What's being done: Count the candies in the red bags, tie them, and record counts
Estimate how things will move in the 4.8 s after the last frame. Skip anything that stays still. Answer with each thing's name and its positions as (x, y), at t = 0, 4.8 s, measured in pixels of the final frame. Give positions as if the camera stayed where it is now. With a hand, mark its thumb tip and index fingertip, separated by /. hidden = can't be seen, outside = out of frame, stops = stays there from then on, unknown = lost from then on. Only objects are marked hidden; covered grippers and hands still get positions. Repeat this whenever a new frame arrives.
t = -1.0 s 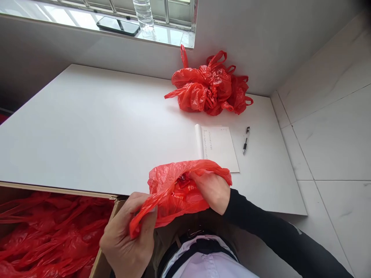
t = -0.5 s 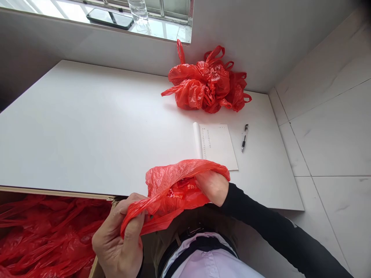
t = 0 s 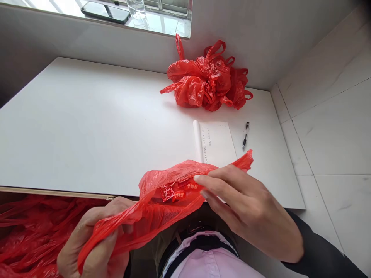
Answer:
red plastic bag of candies: (173, 197) (180, 206)
left hand: (116, 217)/(123, 219) (95, 222)/(89, 197)
right hand: (212, 191)/(197, 181) (248, 194)/(234, 184)

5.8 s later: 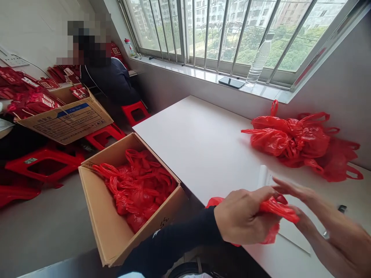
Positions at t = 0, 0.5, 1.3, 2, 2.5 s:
red plastic bag of candies: (255, 216) (247, 223) (246, 206) (244, 199) (237, 189)
left hand: (285, 220)/(283, 215) (272, 206)/(255, 204) (251, 200)/(248, 198) (231, 189)/(247, 179) (217, 187)/(225, 172)

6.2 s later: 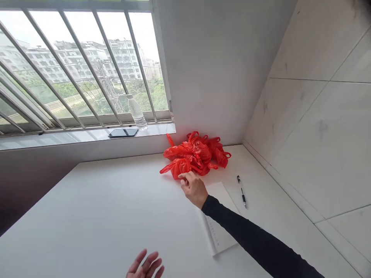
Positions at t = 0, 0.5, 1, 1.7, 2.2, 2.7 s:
red plastic bag of candies: (180, 168) (191, 217) outside outside (224, 265) (225, 273)
right hand: (183, 177)/(180, 173) (189, 231)/(180, 228) (242, 264)/(231, 250) (251, 266)/(239, 246) (234, 227)/(225, 211) (245, 247)/(241, 238)

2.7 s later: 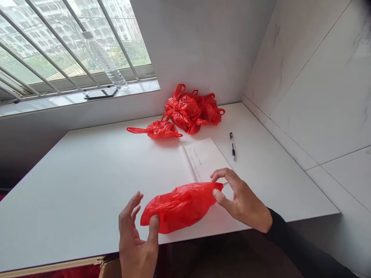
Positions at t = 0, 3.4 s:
red plastic bag of candies: (180, 207) (171, 225)
left hand: (156, 210)/(143, 195) (128, 239)/(140, 229)
right hand: (214, 189)/(211, 182) (192, 192)/(191, 197)

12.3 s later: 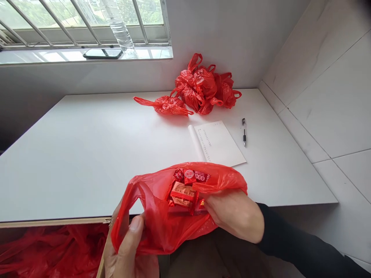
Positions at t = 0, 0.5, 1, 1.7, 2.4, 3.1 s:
red plastic bag of candies: (181, 204) (180, 204) (158, 222) (172, 204) (188, 231) (177, 211)
right hand: (205, 200)/(194, 199) (222, 181)/(221, 151) (254, 158)/(252, 160) (147, 162)/(142, 170) unknown

